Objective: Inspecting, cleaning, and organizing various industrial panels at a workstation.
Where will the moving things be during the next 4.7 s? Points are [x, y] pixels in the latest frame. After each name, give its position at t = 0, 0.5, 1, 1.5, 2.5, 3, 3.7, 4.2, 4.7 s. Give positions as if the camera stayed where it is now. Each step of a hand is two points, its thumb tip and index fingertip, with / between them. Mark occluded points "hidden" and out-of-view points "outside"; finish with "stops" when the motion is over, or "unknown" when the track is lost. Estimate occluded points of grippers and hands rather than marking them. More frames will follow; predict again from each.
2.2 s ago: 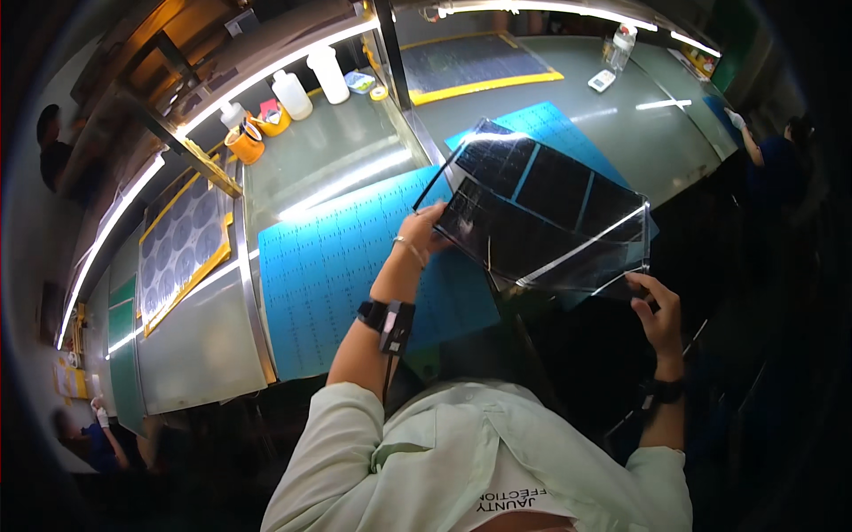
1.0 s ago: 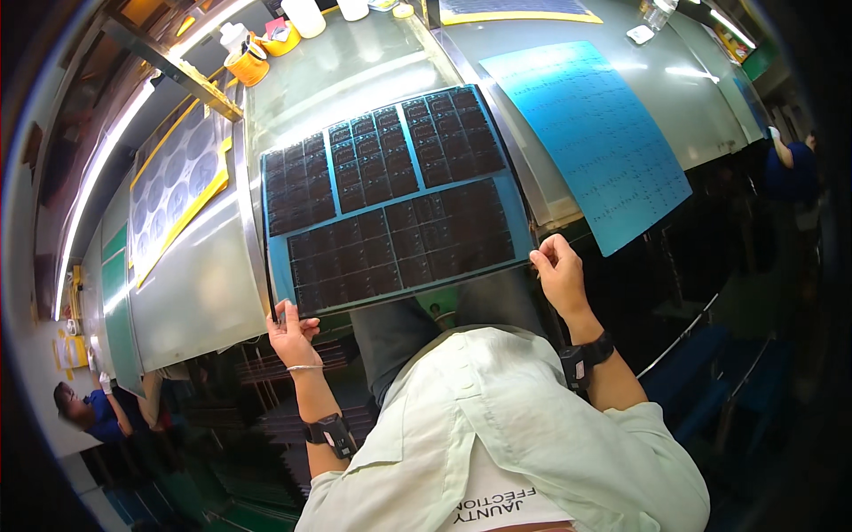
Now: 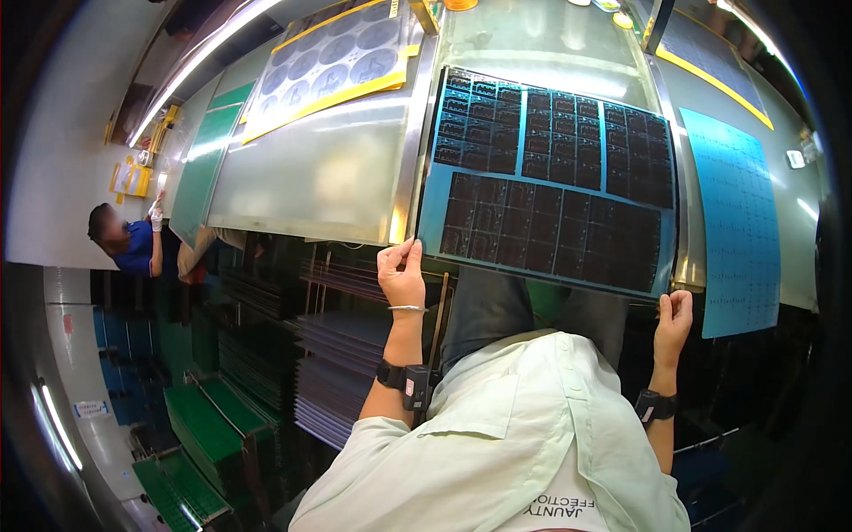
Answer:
black circuit artwork film: [552, 188] [558, 189] [556, 188] [556, 196] [556, 197] [576, 190] hidden hidden hidden
blue circuit panel: [552, 188] [552, 188] [552, 188] [552, 188] [557, 203] [576, 197] hidden hidden hidden
blue circuit panel: [739, 219] [739, 219] [739, 219] [739, 219] [739, 219] [739, 219] [739, 219] [739, 219] [699, 250]
left hand: [419, 244]/[411, 237] [413, 250]/[404, 238] [420, 249]/[424, 234] [477, 111]/[453, 91] [445, 232]/[415, 201] [390, 247]/[400, 251] [553, 269]/[561, 209] [545, 272]/[557, 205] [526, 261]/[549, 197]
right hand: [664, 297]/[668, 302] [663, 304]/[672, 275] [651, 145]/[655, 125] [654, 150]/[663, 131] [677, 295]/[657, 292] [675, 335]/[669, 308] unknown

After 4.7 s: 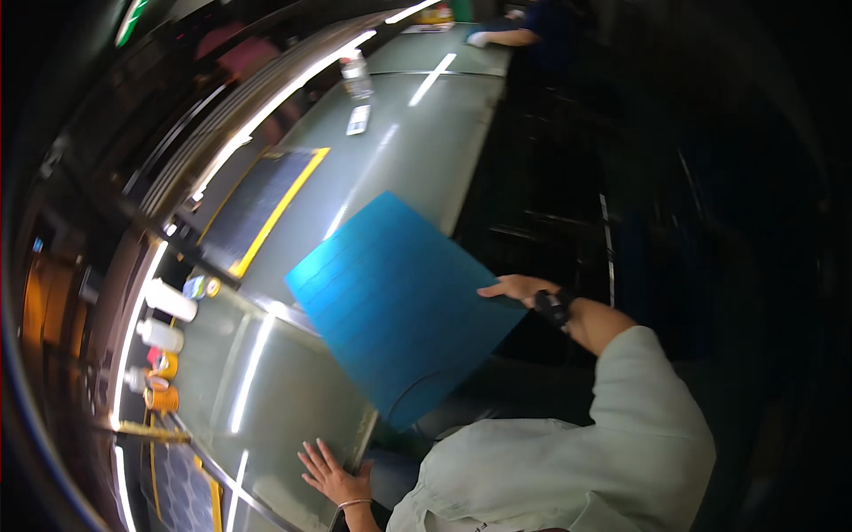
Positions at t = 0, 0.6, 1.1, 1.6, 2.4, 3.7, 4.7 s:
blue circuit panel: [399, 303] [727, 235] [716, 290] [701, 290] [694, 271] [711, 295] hidden
left hand: [373, 467]/[321, 441] [346, 463]/[313, 435] [343, 459]/[310, 432] [342, 458]/[309, 432] [343, 443]/[308, 429] [352, 465]/[316, 452] outside
right hand: [484, 292]/[491, 290] [731, 283]/[728, 276] [716, 332]/[719, 331] [702, 332]/[705, 332] [694, 308]/[703, 300] [681, 292]/[684, 281] [327, 516]/[299, 527]

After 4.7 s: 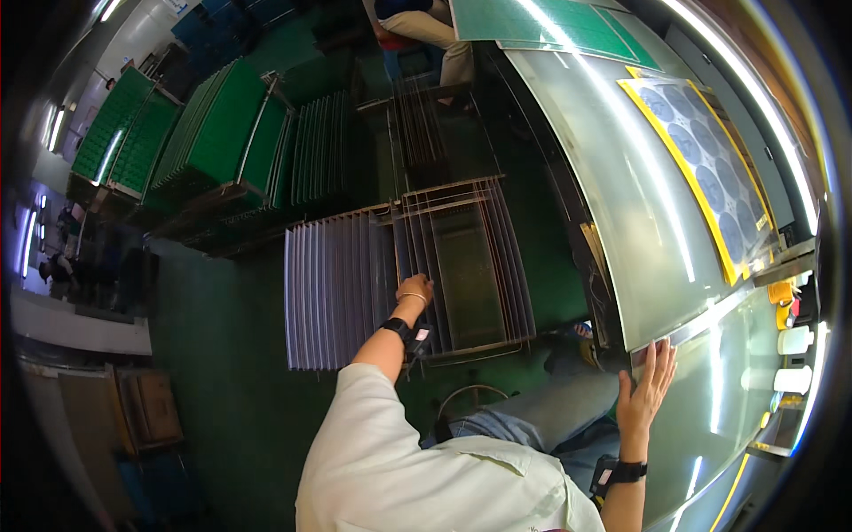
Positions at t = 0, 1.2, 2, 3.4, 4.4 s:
lavender copper-edged panel: [403, 273] [400, 259] [540, 210] [691, 422] [707, 449]
left hand: [432, 281]/[425, 282] [299, 249]/[275, 284] [371, 115]/[390, 138] [603, 508]/[605, 506] [628, 255]/[628, 222]
right hand: [632, 375]/[656, 342] [491, 295]/[470, 307] [577, 363]/[568, 344] [747, 440]/[746, 437] unknown

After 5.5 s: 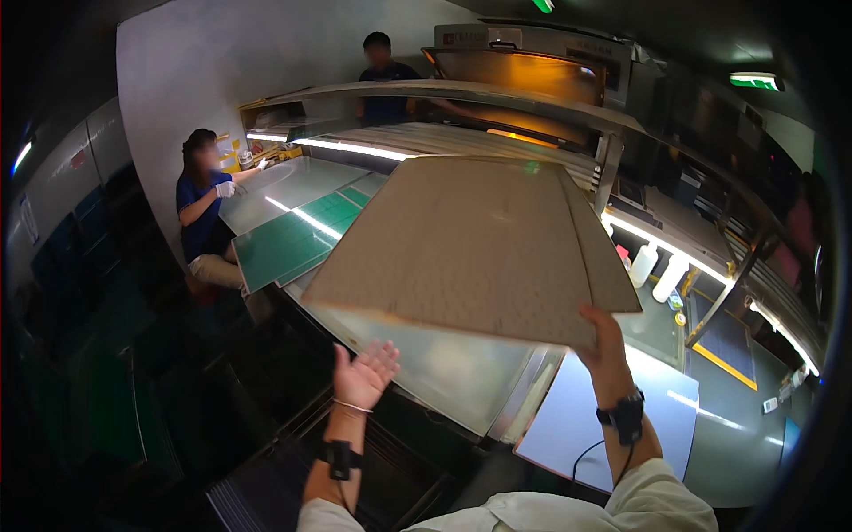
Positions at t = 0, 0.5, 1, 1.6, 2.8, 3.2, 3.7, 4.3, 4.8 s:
lavender copper-edged panel: [459, 250] [394, 391] [407, 352] [403, 349] [398, 352] [402, 351] [443, 340] stops
clear dotted film: [459, 250] [395, 390] [408, 352] [404, 348] [400, 348] [425, 258] [578, 416] [606, 423] [614, 427]
panel covered with dotted film: [596, 259] [490, 321] [455, 284] stops
left hand: [340, 350]/[377, 344] [303, 425]/[323, 421] [381, 396]/[388, 396] [391, 395]/[396, 400] [384, 400]/[385, 401] [381, 395]/[374, 398] [439, 358]/[457, 372] [552, 334]/[552, 334] [569, 321]/[571, 321]
right hand: [576, 314]/[569, 297] [518, 372]/[509, 360] [545, 323]/[546, 319] [437, 467]/[423, 440] [436, 403]/[427, 402] [559, 293]/[552, 280] [678, 474]/[680, 463] [664, 511]/[663, 513] [660, 512]/[661, 515]

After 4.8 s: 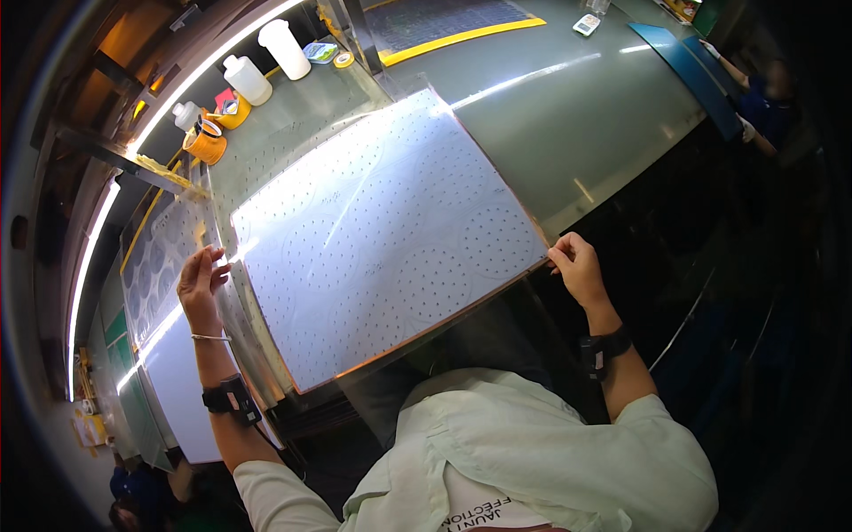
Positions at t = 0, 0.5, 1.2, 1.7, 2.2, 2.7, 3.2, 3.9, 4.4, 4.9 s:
lavender copper-edged panel: [379, 237] [379, 237] [379, 237] [379, 237] [379, 237] [379, 237] [379, 237] [379, 237] [368, 240] [342, 181]
left hand: [204, 255]/[208, 248] [214, 245]/[217, 235] [251, 223]/[245, 211] [250, 213]/[252, 207] [254, 227]/[246, 211] [268, 218]/[239, 214] [296, 283]/[257, 272] [327, 394]/[309, 385] [279, 383]/[290, 385] [136, 205]/[128, 198]
right hand: [551, 250]/[555, 252] [553, 244]/[559, 247] [569, 246]/[575, 248] [572, 250]/[576, 244] [450, 121]/[445, 99] [446, 112]/[446, 88] [558, 288]/[560, 239] [542, 251]/[534, 214] [549, 210]/[531, 206] outside

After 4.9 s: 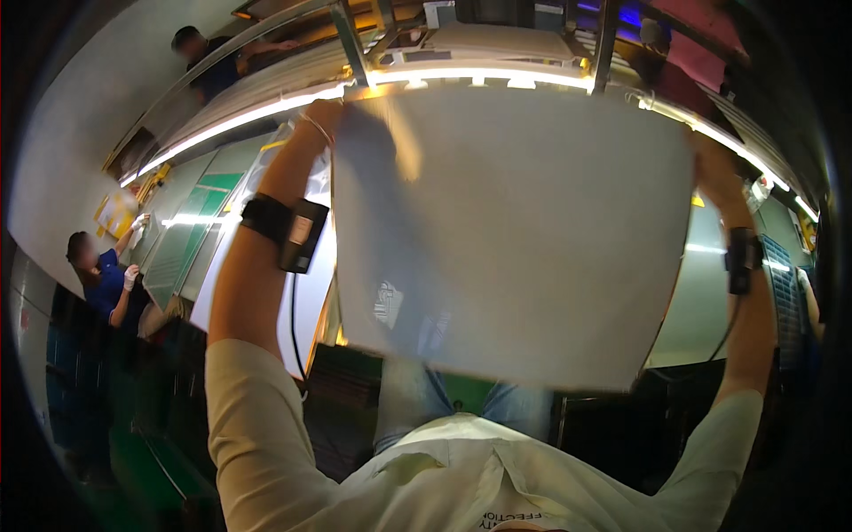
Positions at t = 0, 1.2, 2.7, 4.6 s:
lavender copper-edged panel: [513, 233] [487, 295] stops
lavender copper-edged panel: [266, 303] [278, 289] [279, 305] [254, 439]
clear film with sparse markings: hidden hidden [295, 300] [500, 275]
left hand: [351, 118]/[348, 107] [257, 336]/[265, 341] [242, 367]/[252, 346] [248, 446]/[243, 445]
right hand: [695, 148]/[691, 146] [432, 382]/[425, 381] [326, 407]/[316, 402] [704, 292]/[697, 264]

